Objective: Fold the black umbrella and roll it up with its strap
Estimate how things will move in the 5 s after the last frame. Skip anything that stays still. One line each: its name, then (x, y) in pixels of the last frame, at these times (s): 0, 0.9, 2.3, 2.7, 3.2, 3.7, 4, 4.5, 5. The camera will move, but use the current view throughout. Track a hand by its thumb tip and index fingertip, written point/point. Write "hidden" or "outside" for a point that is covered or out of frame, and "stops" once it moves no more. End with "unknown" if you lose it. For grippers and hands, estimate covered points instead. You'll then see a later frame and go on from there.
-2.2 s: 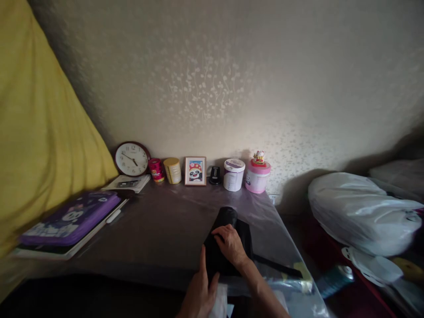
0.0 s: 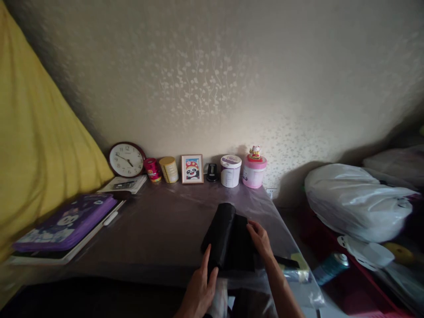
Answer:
right hand: (248, 225)/(247, 222) (233, 222)/(234, 215) (219, 241)/(210, 237) (231, 217)/(223, 212) (240, 219)/(233, 211) (248, 228)/(245, 224) (245, 224)/(242, 223) (240, 230)/(241, 226) (234, 221)/(235, 216)

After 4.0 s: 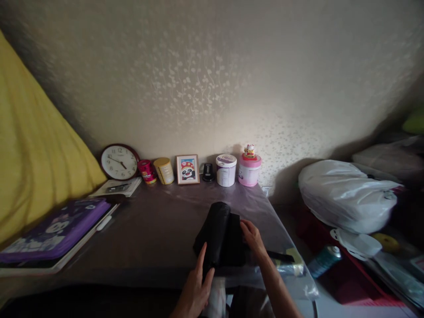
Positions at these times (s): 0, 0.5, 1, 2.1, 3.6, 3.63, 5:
right hand: (241, 222)/(239, 221) (236, 228)/(237, 224) (230, 219)/(232, 214) (218, 228)/(214, 221) (224, 220)/(214, 216) (223, 221)/(213, 217) (233, 221)/(233, 220)

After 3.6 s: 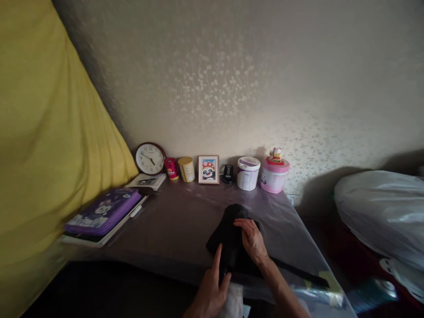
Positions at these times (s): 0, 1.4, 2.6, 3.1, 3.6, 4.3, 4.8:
right hand: (244, 228)/(234, 221) (256, 229)/(254, 228) (236, 224)/(237, 217) (232, 238)/(228, 225) (229, 250)/(224, 235) (239, 225)/(233, 219) (262, 228)/(258, 224)

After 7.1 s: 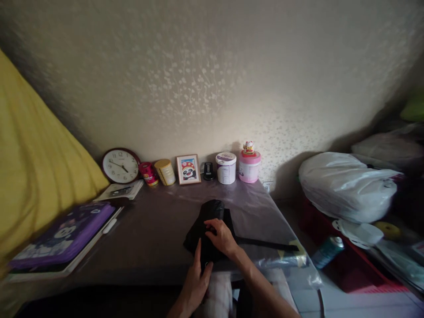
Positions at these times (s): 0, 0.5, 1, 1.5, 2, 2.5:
black folding umbrella: (209, 235) (210, 234) (211, 232) (212, 231) (217, 232) (223, 232)
left hand: (210, 259)/(200, 240) (212, 258)/(204, 242) (209, 259)/(204, 240) (214, 268)/(214, 243) (215, 269)/(222, 246) (225, 269)/(211, 235)
right hand: (209, 232)/(204, 225) (213, 239)/(205, 236) (226, 210)/(222, 204) (216, 227)/(218, 218) (217, 220)/(229, 213) (226, 215)/(229, 214)

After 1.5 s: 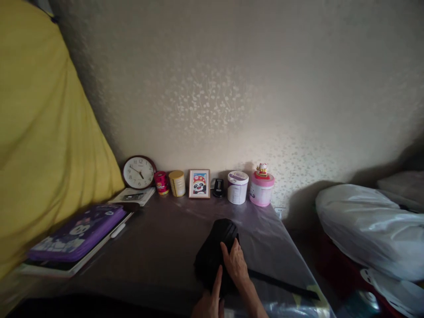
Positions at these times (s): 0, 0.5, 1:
black folding umbrella: (218, 255) (222, 258) (231, 259)
left hand: (217, 302)/(218, 270) (218, 304)/(227, 276) (231, 306)/(217, 260)
right hand: (223, 252)/(225, 242) (224, 243)/(237, 237) (234, 240)/(238, 239)

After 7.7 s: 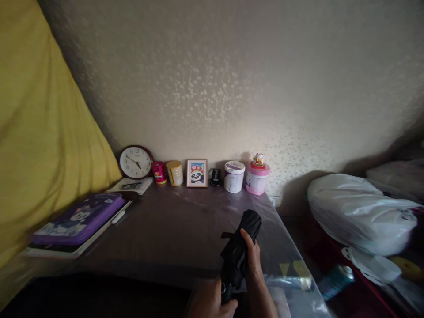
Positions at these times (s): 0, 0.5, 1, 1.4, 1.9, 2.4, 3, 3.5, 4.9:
black folding umbrella: (239, 253) (238, 254) (236, 258) (229, 257) (226, 263) (220, 261) (217, 254) stops
right hand: (242, 230)/(241, 233) (239, 230)/(239, 231) (240, 230)/(236, 235) (230, 233)/(227, 234) (231, 234)/(234, 223) (253, 232)/(245, 228) (232, 258)/(231, 255) (240, 252)/(232, 247) (223, 248)/(218, 247)

